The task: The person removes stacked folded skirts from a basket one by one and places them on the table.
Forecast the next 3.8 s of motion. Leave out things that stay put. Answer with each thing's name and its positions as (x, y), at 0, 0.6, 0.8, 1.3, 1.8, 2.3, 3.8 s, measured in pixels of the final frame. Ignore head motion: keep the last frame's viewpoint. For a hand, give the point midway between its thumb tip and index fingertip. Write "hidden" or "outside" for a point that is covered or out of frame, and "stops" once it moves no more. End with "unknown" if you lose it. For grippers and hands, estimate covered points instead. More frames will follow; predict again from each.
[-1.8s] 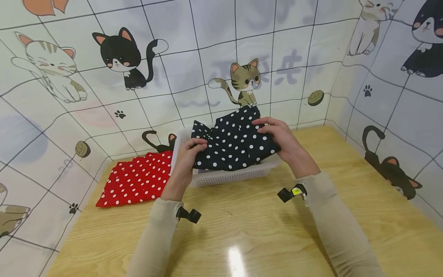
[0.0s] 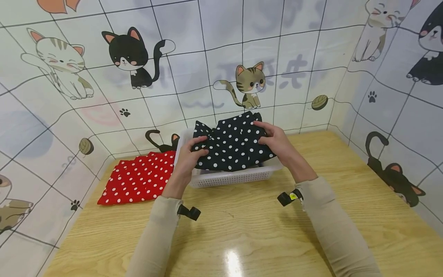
black polka dot skirt: (234, 144) (234, 144) (234, 144) (233, 143) (237, 140) (256, 132) (330, 141)
left hand: (209, 143) (209, 145) (208, 144) (208, 143) (211, 140) (229, 136) (314, 155)
right hand: (260, 131) (260, 132) (260, 132) (260, 131) (267, 127) (287, 122) (355, 131)

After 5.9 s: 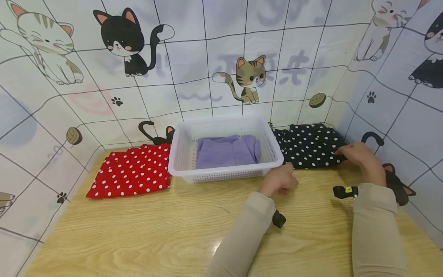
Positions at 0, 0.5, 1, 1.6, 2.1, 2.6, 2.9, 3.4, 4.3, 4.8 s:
left hand: (297, 180) (307, 173) (330, 160) (236, 130) (206, 133) (205, 140) (207, 142) (212, 146) (214, 149) (216, 151)

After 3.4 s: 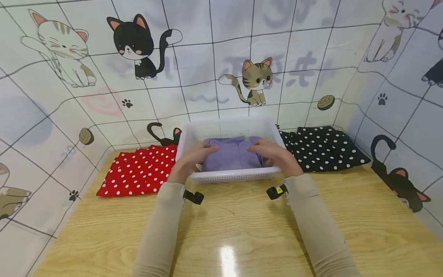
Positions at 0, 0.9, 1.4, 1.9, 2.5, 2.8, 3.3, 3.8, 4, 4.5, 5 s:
lavender folded skirt: (233, 154) (233, 155) (232, 156) (233, 157) (234, 154) (235, 151) (238, 146) (244, 151) (246, 151) (249, 152) (249, 154)
left hand: (218, 147) (220, 150) (222, 153) (221, 153) (219, 150) (218, 146) (221, 140) (228, 142) (230, 144) (234, 145) (235, 146)
right hand: (253, 147) (251, 152) (248, 154) (249, 155) (250, 146) (251, 142) (255, 136) (259, 137) (261, 138) (264, 137) (265, 139)

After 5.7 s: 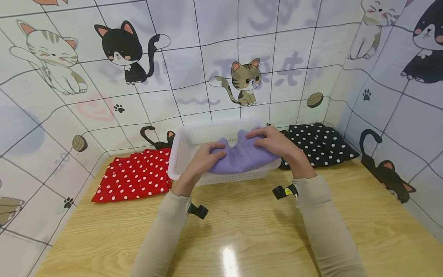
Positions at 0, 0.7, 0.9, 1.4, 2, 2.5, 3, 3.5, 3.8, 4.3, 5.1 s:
lavender folded skirt: (242, 155) (240, 155) (239, 154) (236, 154) (223, 155) (224, 155) (223, 158) (219, 155) stops
left hand: (229, 149) (227, 147) (226, 146) (222, 147) (209, 145) (210, 145) (210, 148) (204, 144) stops
right hand: (254, 139) (253, 138) (251, 138) (248, 138) (238, 139) (237, 140) (236, 144) stops

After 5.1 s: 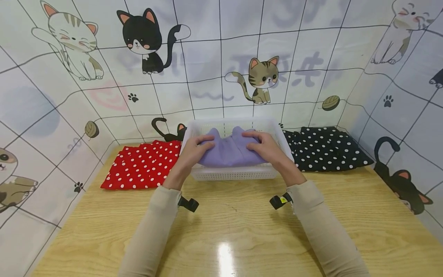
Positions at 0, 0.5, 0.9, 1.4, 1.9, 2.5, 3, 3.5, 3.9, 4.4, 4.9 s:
lavender folded skirt: (230, 151) (231, 151) (231, 153) (228, 157) (229, 153) (229, 149) (229, 146) (232, 155) (239, 189) (241, 220) hidden
left hand: (217, 140) (217, 140) (217, 141) (219, 143) (216, 142) (214, 143) (214, 139) (211, 147) (217, 190) (219, 216) unknown
right hand: (248, 140) (248, 140) (247, 142) (244, 149) (246, 144) (248, 140) (251, 136) (256, 142) (264, 183) (267, 224) unknown

